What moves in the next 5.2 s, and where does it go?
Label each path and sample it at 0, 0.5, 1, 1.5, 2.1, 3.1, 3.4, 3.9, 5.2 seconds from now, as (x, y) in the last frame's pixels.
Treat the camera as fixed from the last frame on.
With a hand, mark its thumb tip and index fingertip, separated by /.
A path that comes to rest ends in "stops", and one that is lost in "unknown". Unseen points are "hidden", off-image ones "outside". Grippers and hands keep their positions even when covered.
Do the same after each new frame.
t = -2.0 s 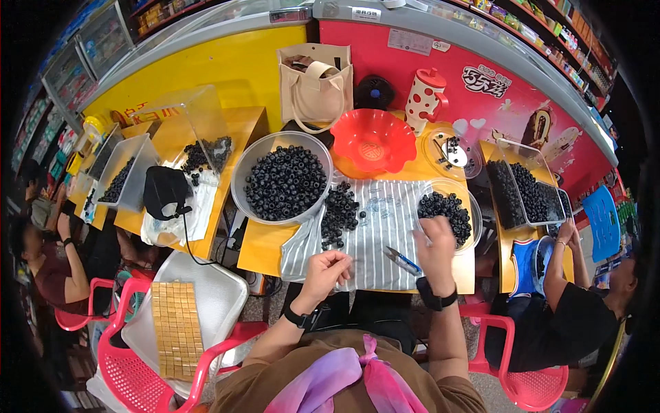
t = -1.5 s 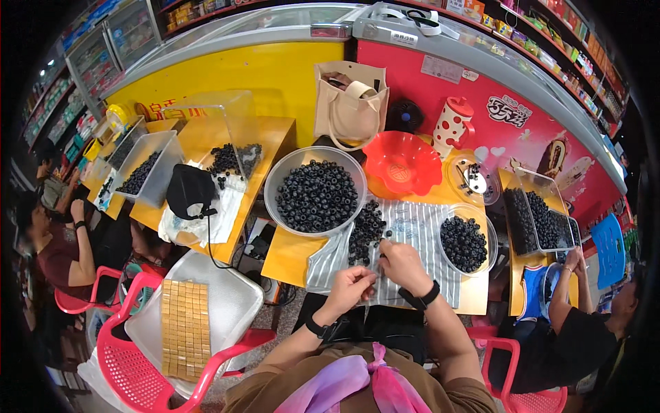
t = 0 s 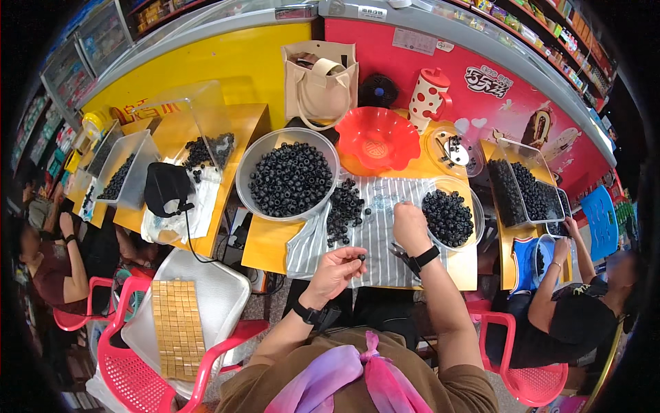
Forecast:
small black plastic cap: (362, 257) (367, 264) (368, 267) (368, 269) (366, 267) (338, 259) (334, 261) (361, 262) (373, 266)
left hand: (358, 261)/(365, 251) (369, 272)/(372, 260) (371, 273)/(371, 258) (370, 274)/(369, 264) (368, 274)/(366, 267) (335, 263)/(340, 252) (329, 263)/(334, 254) (353, 262)/(361, 256) (369, 268)/(374, 263)
right hand: (401, 217)/(400, 217) (385, 258)/(388, 258) (386, 268)/(388, 268) (379, 269)/(381, 266) (376, 276)/(373, 267) (357, 248)/(362, 245) (347, 244)/(349, 243) (375, 265)/(370, 263) (379, 271)/(380, 267)

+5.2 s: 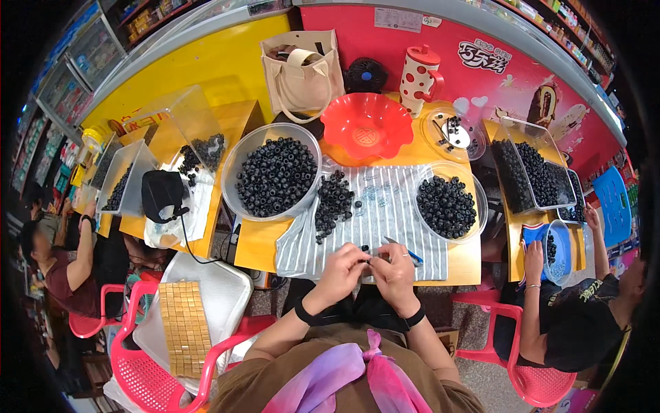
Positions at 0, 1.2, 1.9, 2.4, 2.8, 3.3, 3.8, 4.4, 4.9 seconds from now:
small black plastic cap: (365, 248) (365, 248) (365, 248) (365, 248) (357, 248) (354, 248) (351, 252) (355, 258) (354, 269)
left hand: (363, 263)/(368, 258) (364, 263)/(373, 239) (362, 288)/(373, 270) (358, 258)/(361, 238) (355, 254)/(359, 246) (354, 253)/(360, 242) (352, 258)/(355, 248) (353, 262)/(356, 250) (350, 269)/(354, 265)
right hand: (374, 266)/(374, 261) (375, 268)/(372, 260) (366, 296)/(362, 284) (438, 215)/(440, 205) (382, 224)/(381, 219) (375, 211)/(375, 210) (387, 247)/(388, 245) (373, 255)/(374, 252) (359, 272)/(362, 268)

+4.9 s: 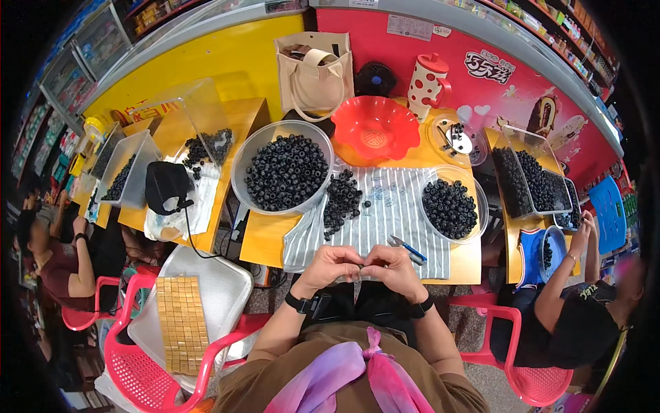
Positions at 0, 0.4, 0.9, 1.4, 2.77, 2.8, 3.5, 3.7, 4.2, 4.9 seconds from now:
small black plastic cap: (361, 266) (355, 257) (347, 244) (348, 245) (362, 252) (362, 252) (363, 253) (363, 255) stops
left hand: (356, 267)/(361, 262) (353, 273)/(358, 270) (343, 247)/(346, 238) (344, 248)/(347, 239) (358, 255)/(361, 245) (358, 255)/(361, 245) (357, 255)/(360, 249) (355, 256)/(358, 248) (356, 257)/(360, 248) (357, 256)/(365, 234)
right hand: (365, 269)/(368, 265) (357, 277)/(363, 270) (364, 223)/(359, 217) (361, 233)/(358, 231) (368, 254)/(368, 254) (368, 254)/(368, 254) (370, 260)/(371, 256) (369, 261)/(371, 257) (368, 262)/(369, 259) (363, 267)/(359, 250)

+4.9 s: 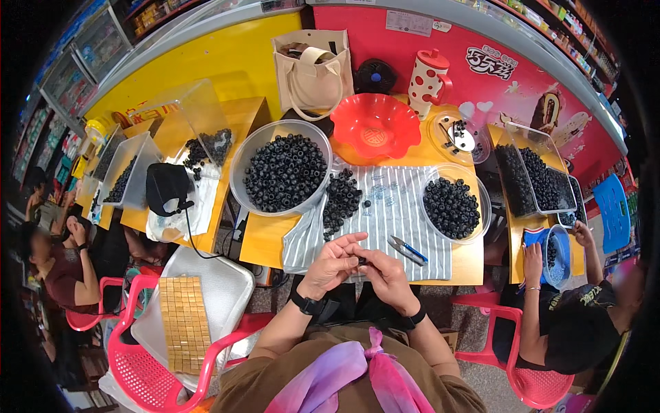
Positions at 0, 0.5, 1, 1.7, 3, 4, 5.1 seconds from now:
small black plastic cap: (367, 203) (367, 203) (367, 203) (367, 203) (362, 245) hidden hidden
left hand: (357, 256)/(365, 234) (357, 259)/(368, 240) (360, 258)/(370, 238) (361, 258)/(370, 252) (356, 245)/(364, 237) (367, 248)/(369, 252) (366, 242)/(367, 239)
right hand: (362, 268)/(359, 251) (362, 266)/(360, 256) (377, 264)/(373, 252) (388, 215)/(388, 207) (374, 220)/(378, 213) (374, 255)/(377, 252) (388, 246)/(390, 244)

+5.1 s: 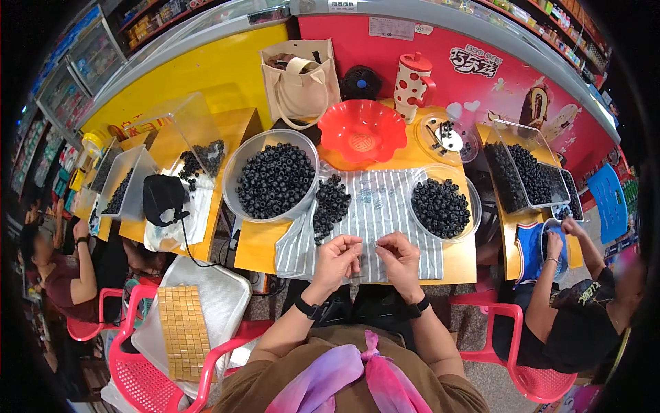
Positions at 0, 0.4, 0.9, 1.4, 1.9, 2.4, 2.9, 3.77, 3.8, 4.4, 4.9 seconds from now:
left hand: (357, 245)/(359, 242) (361, 250)/(366, 249) (364, 254)/(369, 251) (364, 253)/(368, 250) (361, 252)/(366, 252) (359, 245)/(361, 245) (347, 243)/(358, 242) (347, 247)/(356, 250) (348, 247)/(357, 250) (344, 240)/(357, 245) (347, 250)/(357, 243)
right hand: (379, 249)/(380, 246) (372, 253)/(374, 247) (373, 252)/(375, 249) (373, 253)/(375, 251) (374, 253)/(374, 251) (378, 255)/(378, 252) (376, 257)/(376, 255) (367, 259)/(368, 253) (368, 258)/(369, 253) (367, 261)/(369, 256) (375, 260)/(376, 254)

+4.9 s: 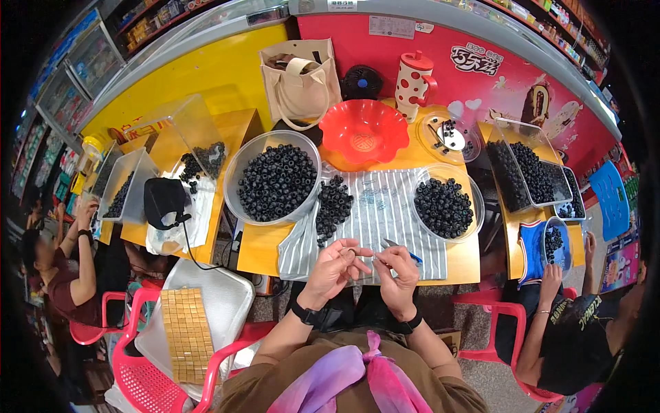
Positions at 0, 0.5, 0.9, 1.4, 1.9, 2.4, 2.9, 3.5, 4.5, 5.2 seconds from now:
small black plastic cap: (349, 254) (352, 256) (355, 258) (359, 263) (357, 257) (356, 252) (360, 268) (360, 264) (311, 256) (345, 256)
left hand: (350, 251)/(360, 244) (341, 250)/(355, 250) (347, 250)/(356, 250) (353, 253)/(359, 258) (359, 267)/(365, 263) (348, 252)/(357, 249) (355, 269)/(360, 266) (354, 262)/(361, 259) (302, 256)/(309, 250) (337, 255)/(342, 249)
right hand: (378, 261)/(379, 255) (366, 266)/(367, 260) (366, 265)/(368, 259) (364, 267)/(365, 262) (364, 271)/(372, 267) (379, 259)/(380, 261) (366, 276)/(361, 271) (372, 274)/(365, 266) (328, 251)/(333, 250) (384, 261)/(388, 260)

